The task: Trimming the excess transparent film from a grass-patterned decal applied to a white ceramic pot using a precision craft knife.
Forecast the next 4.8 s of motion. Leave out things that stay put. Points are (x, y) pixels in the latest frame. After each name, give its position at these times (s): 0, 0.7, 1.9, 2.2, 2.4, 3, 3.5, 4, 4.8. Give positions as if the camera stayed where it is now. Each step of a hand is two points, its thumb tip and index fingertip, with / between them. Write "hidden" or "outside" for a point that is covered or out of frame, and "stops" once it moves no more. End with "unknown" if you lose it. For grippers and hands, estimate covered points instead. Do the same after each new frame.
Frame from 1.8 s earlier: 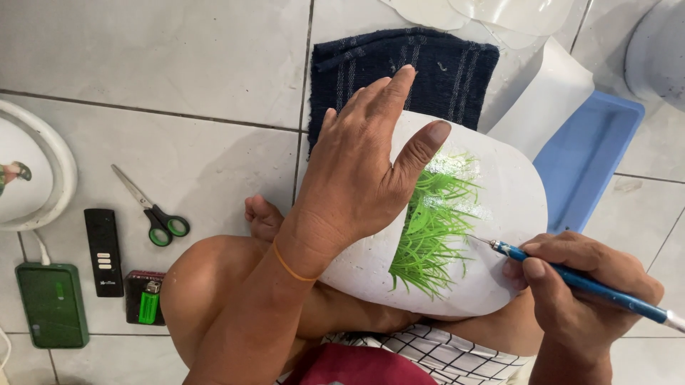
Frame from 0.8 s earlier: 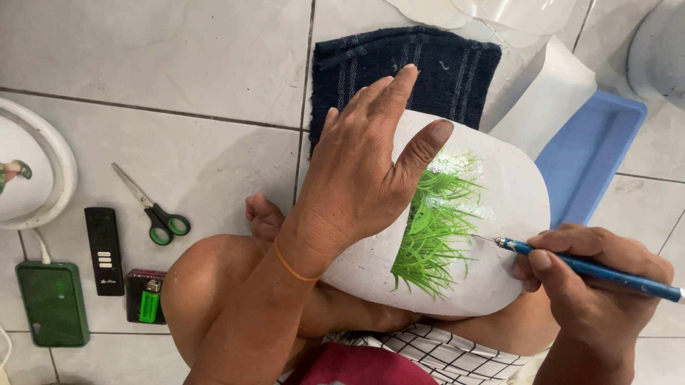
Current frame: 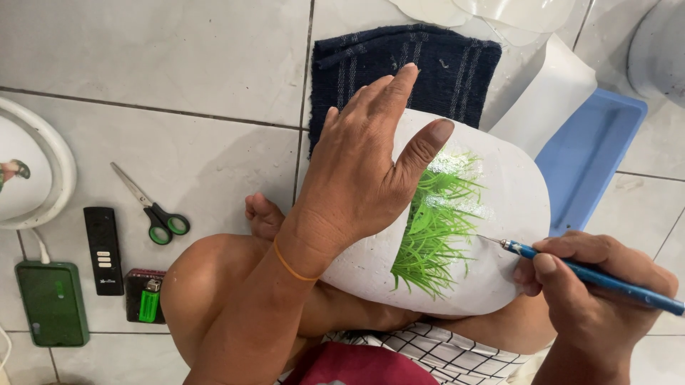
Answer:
blue craft knife: (594, 277) (581, 313) (573, 313) (574, 313) (576, 314) (590, 325) (570, 328) (578, 330) (594, 318)
right hand: (538, 253)/(545, 249) (533, 272)/(542, 267) (513, 264)/(535, 261) (517, 265)/(537, 258) (517, 269)/(539, 263) (542, 278)/(560, 276) (519, 281)/(538, 281) (532, 282)/(550, 284) (554, 272)/(570, 274)

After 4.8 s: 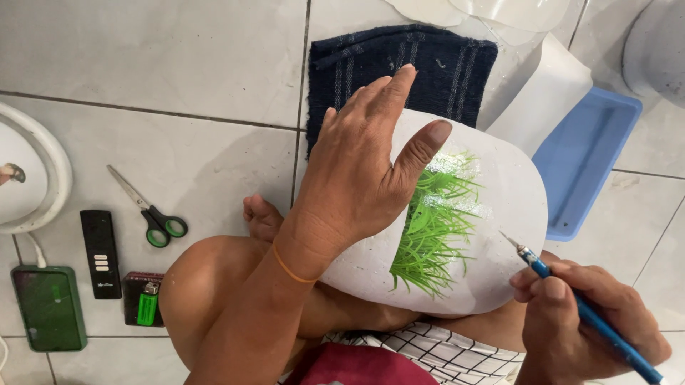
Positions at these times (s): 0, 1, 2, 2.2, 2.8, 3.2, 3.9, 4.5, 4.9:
blue craft knife: (589, 314) (555, 311) (609, 230) (606, 219) (599, 218) (598, 217) (601, 212) stops
right hand: (549, 269)/(565, 271) (510, 268)/(530, 269) (566, 230)/(565, 215) (552, 225)/(552, 215) (547, 229)/(544, 214) (546, 227)/(543, 216) (550, 222)/(552, 214) (545, 224)/(544, 213) (547, 219)/(548, 208)

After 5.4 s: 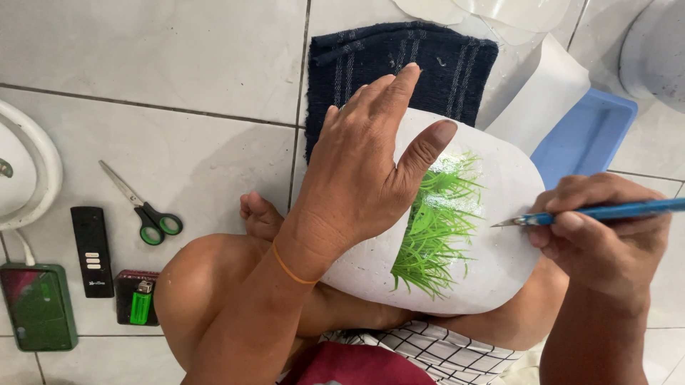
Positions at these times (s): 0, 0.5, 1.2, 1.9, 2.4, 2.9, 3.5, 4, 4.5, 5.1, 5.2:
blue craft knife: (612, 212) (581, 294) (573, 285) (577, 283) (580, 288) (588, 283) (597, 275) (612, 279) (599, 225) (585, 216) (583, 216)
right hand: (562, 220)/(560, 210) (516, 252)/(537, 248) (512, 247)/(530, 242) (516, 250)/(531, 243) (518, 253)/(534, 249) (526, 253)/(540, 244) (538, 251)/(546, 239) (560, 253)/(570, 241) (545, 226)/(544, 212) (533, 220)/(533, 213) (534, 220)/(535, 215)

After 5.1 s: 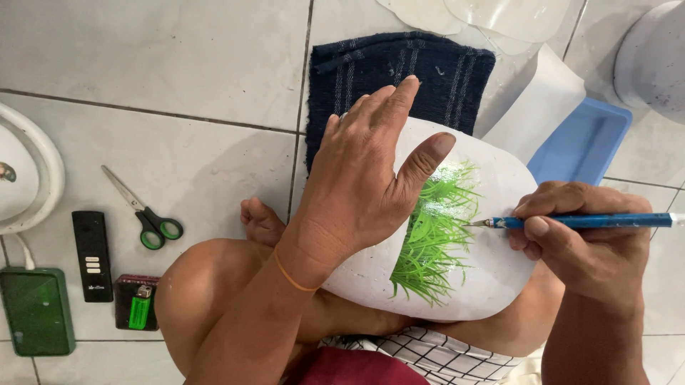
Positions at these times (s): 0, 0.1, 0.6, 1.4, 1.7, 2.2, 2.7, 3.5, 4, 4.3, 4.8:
blue craft knife: (580, 221) (579, 222) (580, 221) (584, 217) (585, 216) (591, 254) (584, 259) (584, 263) (583, 264) (582, 271) (583, 263)
right hand: (531, 225)/(530, 218) (531, 225)/(532, 220) (528, 224)/(530, 215) (533, 220)/(540, 217) (533, 219)/(540, 216) (527, 236)/(537, 227) (526, 239)/(530, 237) (529, 241)/(532, 240) (526, 239)/(530, 238) (520, 247)/(528, 241) (525, 242)/(530, 236)

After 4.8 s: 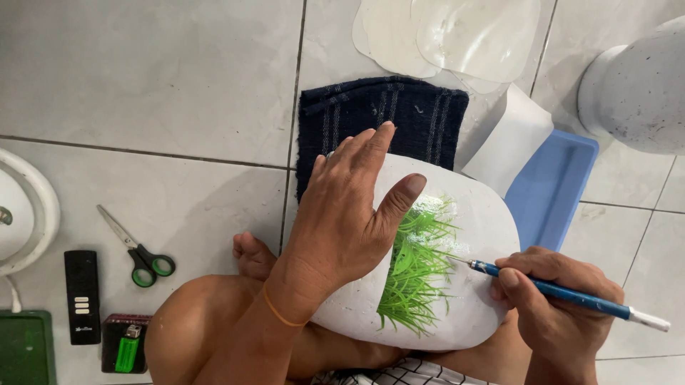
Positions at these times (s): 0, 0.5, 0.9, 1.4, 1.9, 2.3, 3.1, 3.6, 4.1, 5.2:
blue craft knife: (552, 290) (553, 287) (554, 291) (556, 292) (561, 290) (563, 287) (575, 278) (562, 304) (555, 296) (560, 295)
right hand: (500, 271)/(504, 265) (501, 272)/(503, 261) (504, 277)/(508, 261) (508, 275)/(512, 261) (513, 274)/(513, 266) (517, 272)/(516, 265) (538, 263)/(534, 261) (508, 278)/(519, 272) (497, 276)/(512, 263) (503, 279)/(513, 266)

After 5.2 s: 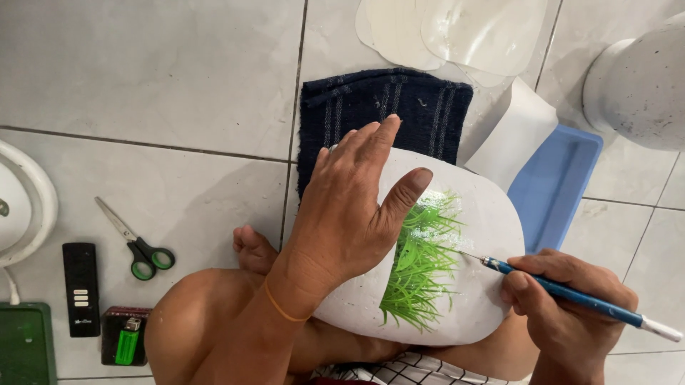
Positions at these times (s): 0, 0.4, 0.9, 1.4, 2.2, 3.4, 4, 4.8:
blue craft knife: (564, 292) (569, 294) (572, 302) (577, 305) (548, 317) stops
right hand: (506, 275)/(516, 262) (512, 271)/(518, 264) (515, 275)/(525, 266) (528, 276)/(532, 268) (490, 293)/(508, 279) (492, 289)/(508, 277) stops

